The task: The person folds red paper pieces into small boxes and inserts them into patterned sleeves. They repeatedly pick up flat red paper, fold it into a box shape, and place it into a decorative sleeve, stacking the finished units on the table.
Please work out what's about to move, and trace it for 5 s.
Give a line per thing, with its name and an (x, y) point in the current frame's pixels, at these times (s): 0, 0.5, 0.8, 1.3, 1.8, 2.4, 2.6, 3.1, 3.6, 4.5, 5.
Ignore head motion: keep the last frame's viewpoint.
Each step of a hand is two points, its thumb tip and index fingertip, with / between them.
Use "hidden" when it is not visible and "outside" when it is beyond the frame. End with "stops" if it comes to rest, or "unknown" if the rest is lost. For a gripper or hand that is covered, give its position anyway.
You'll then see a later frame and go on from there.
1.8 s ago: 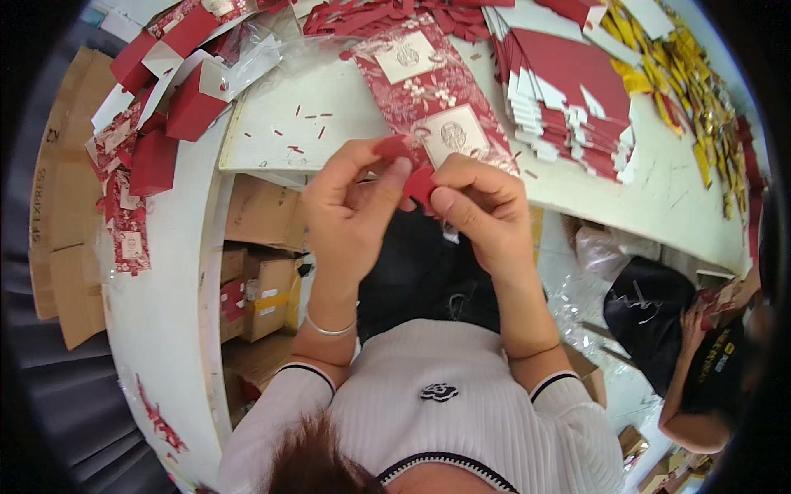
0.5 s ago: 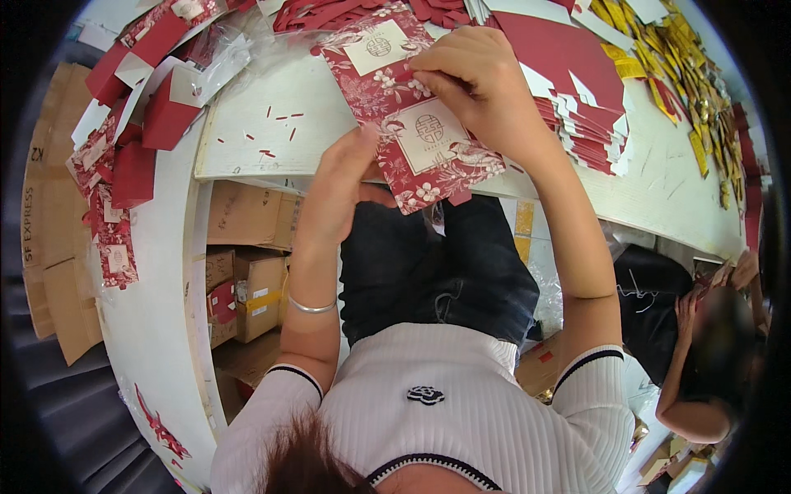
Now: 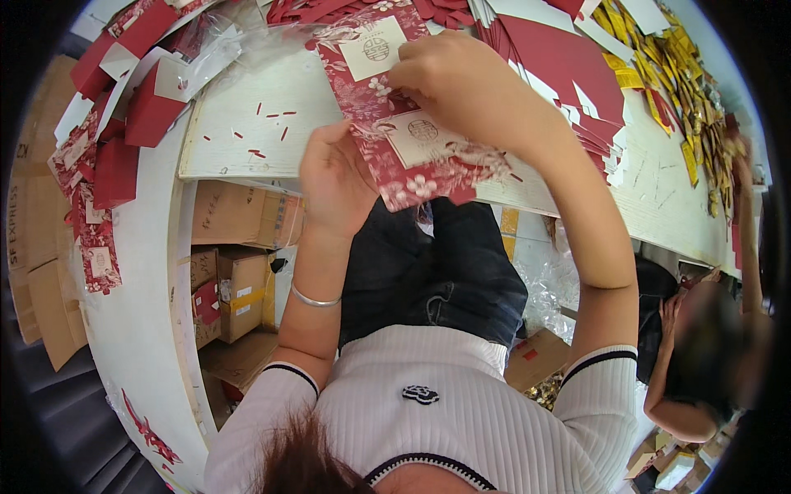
red floral paper gift box: (402, 105) (402, 120) (386, 124) (400, 121) (390, 123) (368, 142) (496, 62) (719, 72) (719, 72) hidden hidden
red ribbon strip: (398, 91) (414, 77) (406, 80) (408, 75) (406, 79) outside (553, 31) hidden hidden hidden hidden
red floral paper gift box: (562, 59) (562, 59) (562, 59) (562, 59) (562, 59) (562, 59) (562, 59) (562, 59) (556, 64) (513, 42) (480, 19)
left hand: (348, 125)/(379, 102) (378, 125)/(389, 111) (364, 115)/(371, 112) (372, 122)/(390, 118) (368, 121)/(388, 120) (282, 173)/(263, 125) (290, 77)/(300, 52) (535, 73)/(533, 65) (543, 105)/(526, 53) (469, 34)/(465, 21) outside
right hand: (415, 87)/(407, 85) (409, 85)/(401, 85) (395, 87)/(402, 78) (400, 86)/(395, 79) (396, 89)/(390, 82) (324, 99)/(280, 62) (531, 13)/outside (666, 98)/(648, 96) (542, 15)/(556, 32) (600, 116)/(535, 40) (514, 142)/outside

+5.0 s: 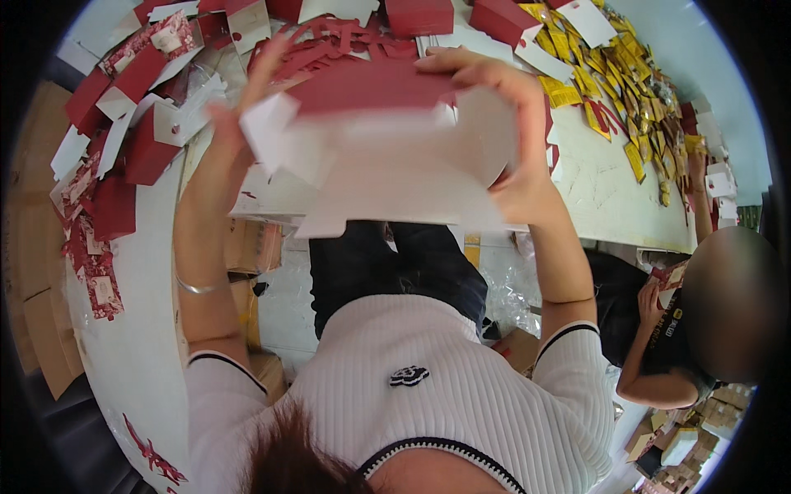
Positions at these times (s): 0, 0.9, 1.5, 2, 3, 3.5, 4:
red floral paper gift box: (389, 136) (327, 135) (307, 124) (309, 125) (272, 156) (311, 191) (304, 190)
left hand: (218, 99)/(287, 46) (299, 144)/(264, 59) (278, 140)/(274, 120) (292, 139)/(284, 104) (249, 130)/(280, 89) (287, 178)/(258, 148) (295, 205)/(306, 191)
right hand: (424, 193)/(454, 74) (376, 143)/(399, 60) (371, 106)/(347, 101) (355, 120)/(337, 79) (323, 209)/(291, 218) (357, 183)/(348, 165) (365, 200)/(326, 180)

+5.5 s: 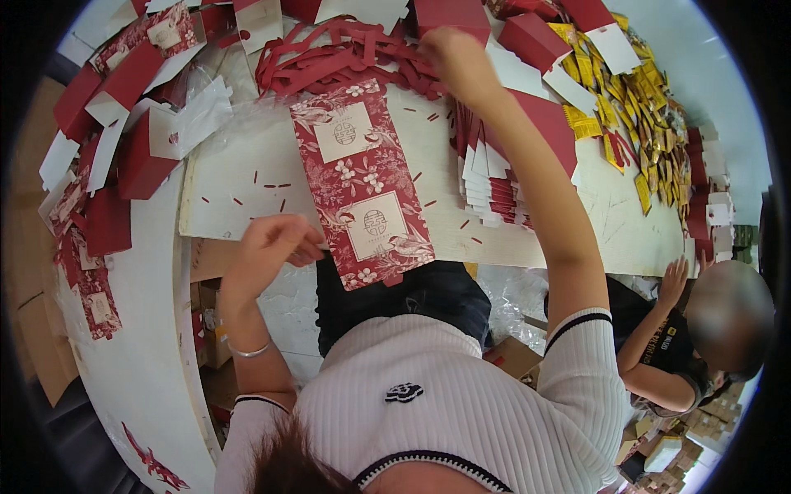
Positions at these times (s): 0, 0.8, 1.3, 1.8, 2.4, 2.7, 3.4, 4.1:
red ribbon strip: hidden (434, 290) (403, 194) (377, 214) (400, 202) (406, 198) (379, 213) (367, 180)
left hand: (302, 216)/(317, 239) (384, 261)/(382, 240) (337, 200)/(342, 185) (360, 212)/(370, 190) (332, 186)/(337, 167) (341, 179)/(343, 158) (373, 217)/(374, 183) (346, 207)/(353, 190)
right hand: (431, 50)/(427, 44) (504, 221)/(469, 198) (526, 150)/(502, 144) (388, 220)/(392, 199) (477, 159)/(470, 135) (509, 170)/(496, 166) (388, 206)/(385, 190) (374, 172)/(367, 167)

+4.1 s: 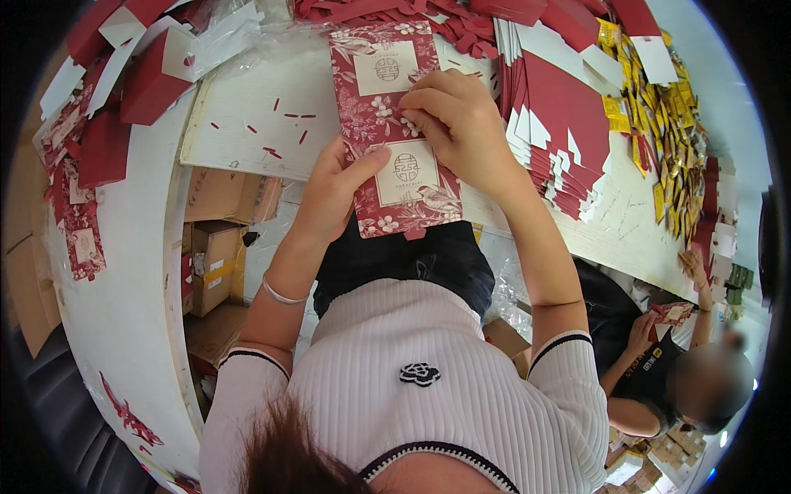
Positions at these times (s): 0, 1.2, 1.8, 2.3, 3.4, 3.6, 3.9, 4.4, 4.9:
red floral paper gift box: (395, 126) (402, 131) (405, 131) (390, 154) (668, 132) stops
red ribbon strip: (414, 117) (429, 102) (423, 92) (428, 58) (688, 149) (688, 149) (688, 149) hidden hidden
red floral paper gift box: (566, 105) (566, 105) (566, 105) (566, 105) (556, 114) (593, 121) (608, 148) (462, 100) (469, 79)
left hand: (380, 146)/(387, 131) (363, 128)/(393, 127) (377, 125)/(399, 126) (360, 116)/(369, 90) (544, 184)/(548, 125) (552, 186)/(541, 108) (576, 164)/(544, 28) (358, 68)/(391, 60) (419, 103)/outside
right hand: (417, 113)/(411, 106) (416, 110)/(412, 101) (400, 110)/(384, 89) (407, 53)/(398, 39) (550, 65)/(557, 64) (575, 58)/(580, 66) (595, 25)/(588, 37) (539, 169)/(528, 89) (477, 134)/(541, 14)

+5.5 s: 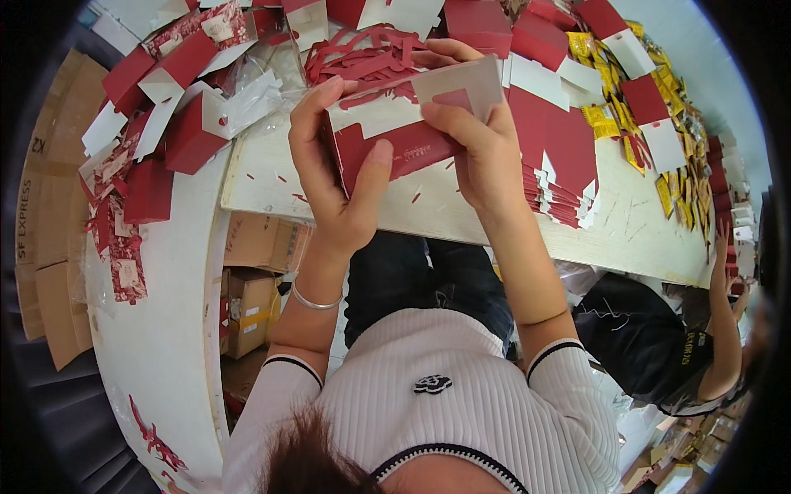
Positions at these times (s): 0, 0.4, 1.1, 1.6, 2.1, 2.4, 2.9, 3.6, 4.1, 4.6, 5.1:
red floral paper gift box: (410, 123) (392, 131) (387, 127) (400, 125) (335, 132) (381, 168) (396, 171) stops
red ribbon strip: hidden hidden hidden hidden hidden hidden hidden hidden (399, 127) (407, 173) (404, 152)
left hand: (379, 144)/(323, 76) (354, 133)/(334, 61) (356, 142)/(354, 124) (358, 154)/(345, 134) (252, 159)/(267, 126) (318, 191)/(350, 157) (384, 182)/(388, 169) (297, 164)/(334, 173) (382, 145)/(395, 110) (391, 138)/(400, 117) (399, 158)/(400, 120)
right hand: (427, 110)/(440, 46) (456, 125)/(452, 61) (429, 139)/(425, 96) (496, 98)/(473, 56) (412, 179)/(373, 156) (439, 182)/(390, 162) (429, 183)/(395, 165) (442, 58)/(443, 49) (406, 200)/(404, 184) (422, 149)/(413, 148) (408, 150)/(414, 143)

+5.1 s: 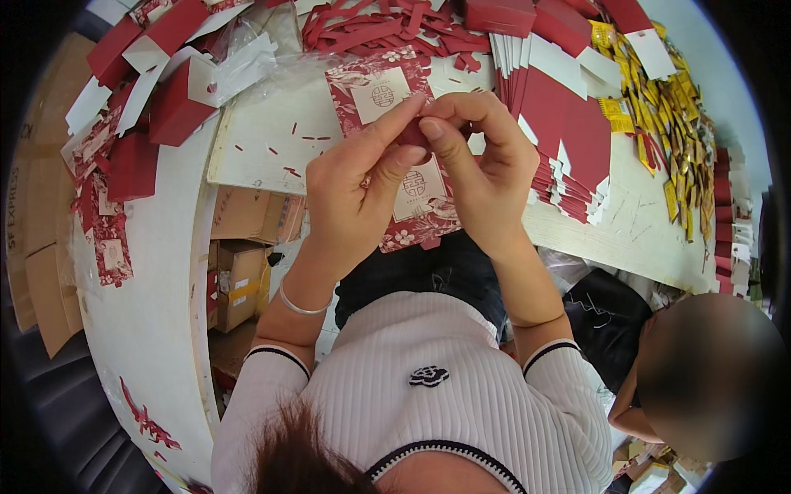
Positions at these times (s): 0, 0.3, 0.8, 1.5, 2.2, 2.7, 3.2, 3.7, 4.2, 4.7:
red floral paper gift box: (393, 130) (393, 130) (397, 149) (400, 148) (402, 140) (404, 143) (405, 144) (402, 135) (411, 139) (393, 148)
red ribbon strip: (415, 131) (412, 155) (411, 131) (409, 129) (417, 110) (423, 102) (427, 114) (433, 104) (438, 103) (406, 95)
left hand: (409, 137)/(413, 94) (397, 148)/(395, 100) (366, 159)/(378, 163) (358, 152)/(378, 144) (344, 148)/(378, 139) (371, 137)/(390, 133) (372, 136)/(392, 133) (380, 128)/(394, 125) (387, 134)/(409, 133) (321, 128)/(306, 104)
right hand: (420, 129)/(428, 121) (412, 154)/(415, 134) (411, 127)/(410, 125) (410, 128)/(405, 119) (405, 120)/(402, 115) (407, 115)/(402, 113) (411, 119)/(404, 112) (427, 109)/(428, 94) (427, 108)/(429, 96) (398, 103)/(379, 72)

